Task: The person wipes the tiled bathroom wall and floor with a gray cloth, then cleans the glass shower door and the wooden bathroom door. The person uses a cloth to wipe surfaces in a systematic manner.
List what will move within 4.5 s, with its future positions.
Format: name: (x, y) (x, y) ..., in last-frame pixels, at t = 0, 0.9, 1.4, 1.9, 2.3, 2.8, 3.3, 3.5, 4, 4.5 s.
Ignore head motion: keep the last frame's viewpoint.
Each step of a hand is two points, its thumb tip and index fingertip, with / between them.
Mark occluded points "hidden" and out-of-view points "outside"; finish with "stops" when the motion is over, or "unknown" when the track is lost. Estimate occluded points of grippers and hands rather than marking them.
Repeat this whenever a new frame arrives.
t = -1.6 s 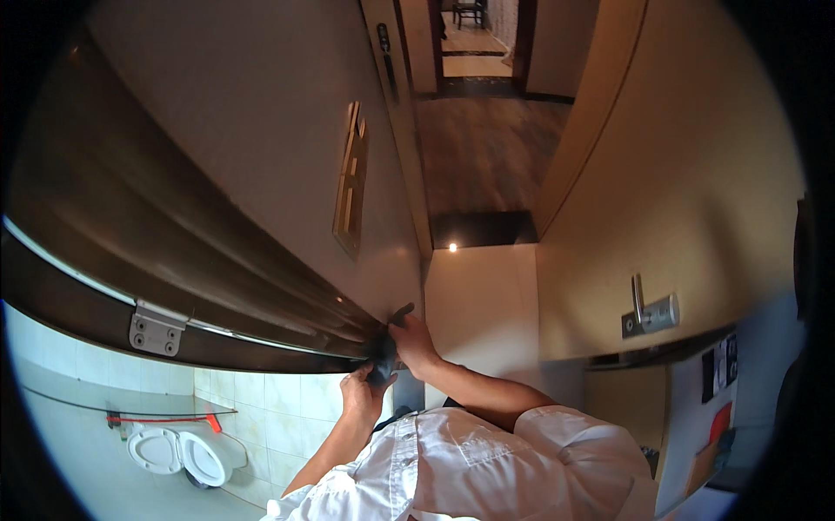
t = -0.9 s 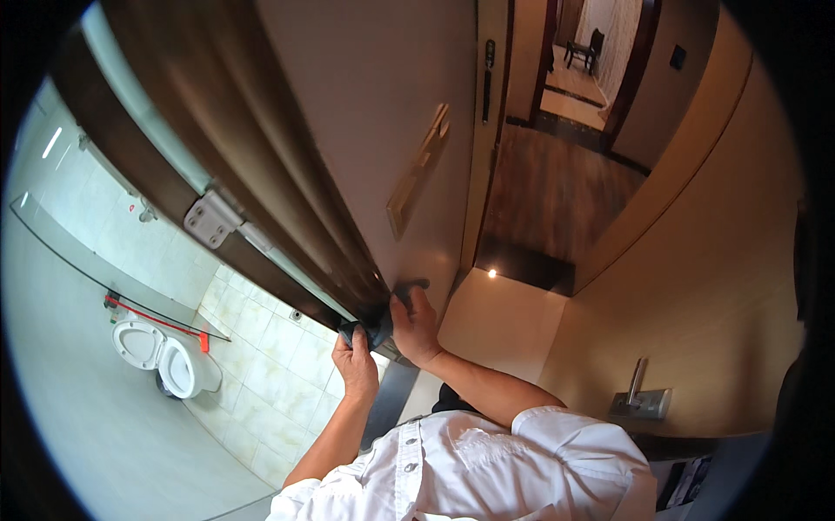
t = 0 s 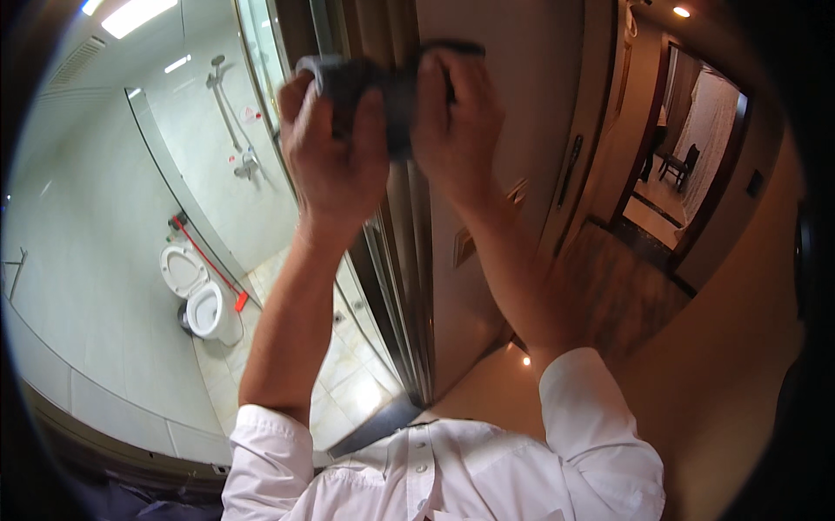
dark gray cloth: (382, 94) (392, 260) (390, 286) (416, 350) (398, 289) (443, 222) (432, 167) (426, 186) (469, 70) (492, 80)
left hand: (371, 102)/(359, 81) (390, 274)/(380, 254) (386, 290)/(377, 280) (410, 355)/(407, 345) (402, 313)/(392, 290) (466, 289)/(456, 246) (480, 244)/(459, 193) (488, 244)/(463, 191) (514, 142)/(498, 78) (542, 146)/(517, 86)
right hand: (428, 68)/(431, 63) (422, 244)/(431, 230) (418, 281)/(425, 266) (431, 345)/(438, 336) (426, 286)/(438, 269) (462, 201)/(477, 184) (430, 170)/(454, 135) (425, 185)/(443, 147) (458, 86)/(485, 54) (484, 105)/(507, 72)

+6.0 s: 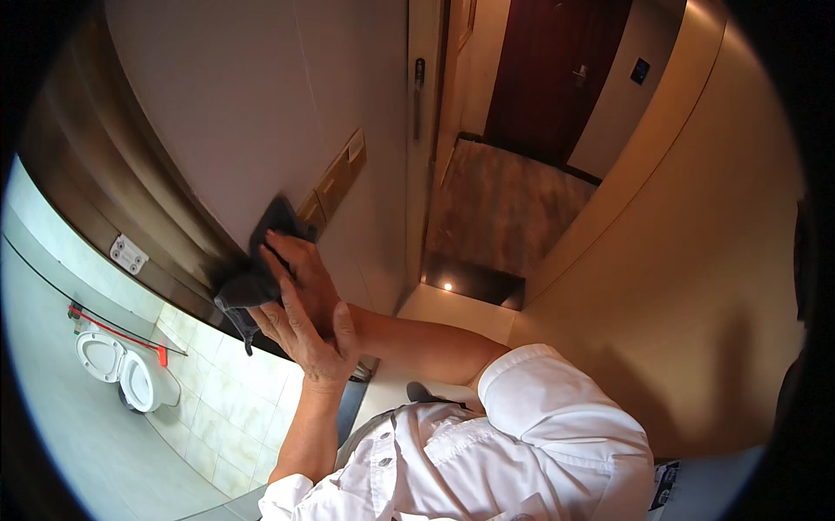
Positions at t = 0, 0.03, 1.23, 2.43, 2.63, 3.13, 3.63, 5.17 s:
dark gray cloth: (258, 271) (259, 276) (293, 290) (368, 177) (378, 176) (348, 109) (361, 111) (383, 64)
left hand: (338, 301)/(280, 273) (337, 307)/(278, 281) (348, 323)/(317, 292) (403, 217)/(373, 192) (412, 206)/(385, 181) (410, 159)/(372, 127) (415, 153)/(380, 119) (430, 98)/(399, 64)
right hand: (259, 295)/(264, 247) (261, 300)/(265, 255) (295, 312)/(320, 265) (366, 182)/(376, 158) (371, 186)/(380, 173) (351, 116)/(364, 81) (360, 112)/(378, 85) (376, 76)/(369, 61)

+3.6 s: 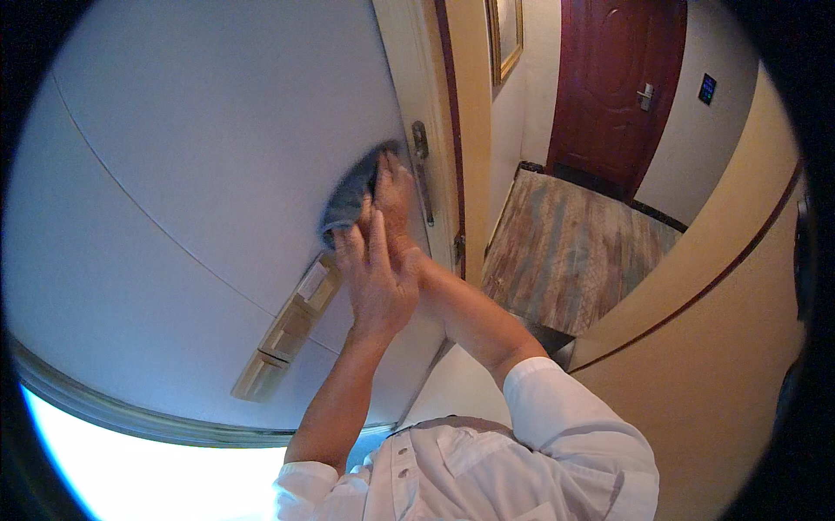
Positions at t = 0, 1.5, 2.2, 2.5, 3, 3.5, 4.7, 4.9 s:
dark gray cloth: (355, 193) (373, 133) (246, 132) (165, 277) (139, 316) (211, 118) (365, 186) (351, 180)
left hand: (413, 249)/(370, 209) (435, 173)/(391, 133) (359, 194)/(281, 142) (292, 338)/(206, 304) (256, 370)/(175, 344) (290, 173)/(203, 136) (406, 209)/(379, 187) (405, 196)/(374, 172)
right hand: (362, 187)/(381, 151) (366, 150)/(362, 127) (250, 164)/(279, 93) (185, 296)/(157, 227) (161, 348)/(128, 282) (246, 134)/(257, 69) (362, 220)/(375, 188) (355, 216)/(368, 182)

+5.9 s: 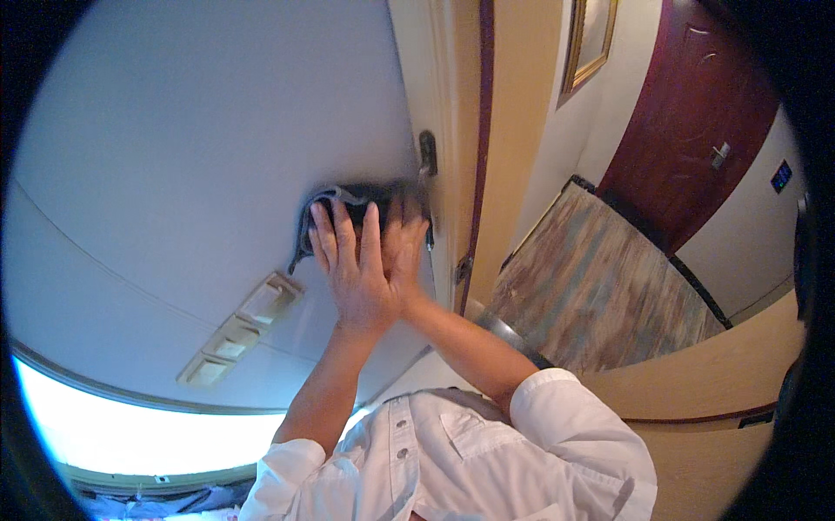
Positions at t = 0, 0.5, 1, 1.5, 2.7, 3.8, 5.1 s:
dark gray cloth: (360, 208) (381, 255) (390, 263) (390, 253) (394, 286) (287, 356) (308, 341)
left hand: (404, 247)/(370, 208) (410, 297)/(383, 268) (404, 282)/(397, 276) (368, 257)/(372, 259) (384, 288)/(392, 289) (266, 366)/(273, 363) (297, 349)/(290, 349)
right hand: (369, 238)/(397, 203) (402, 260)/(418, 244) (403, 262)/(417, 237) (387, 266)/(399, 260) (398, 292)/(398, 286) (294, 359)/(290, 350) (320, 341)/(325, 330)

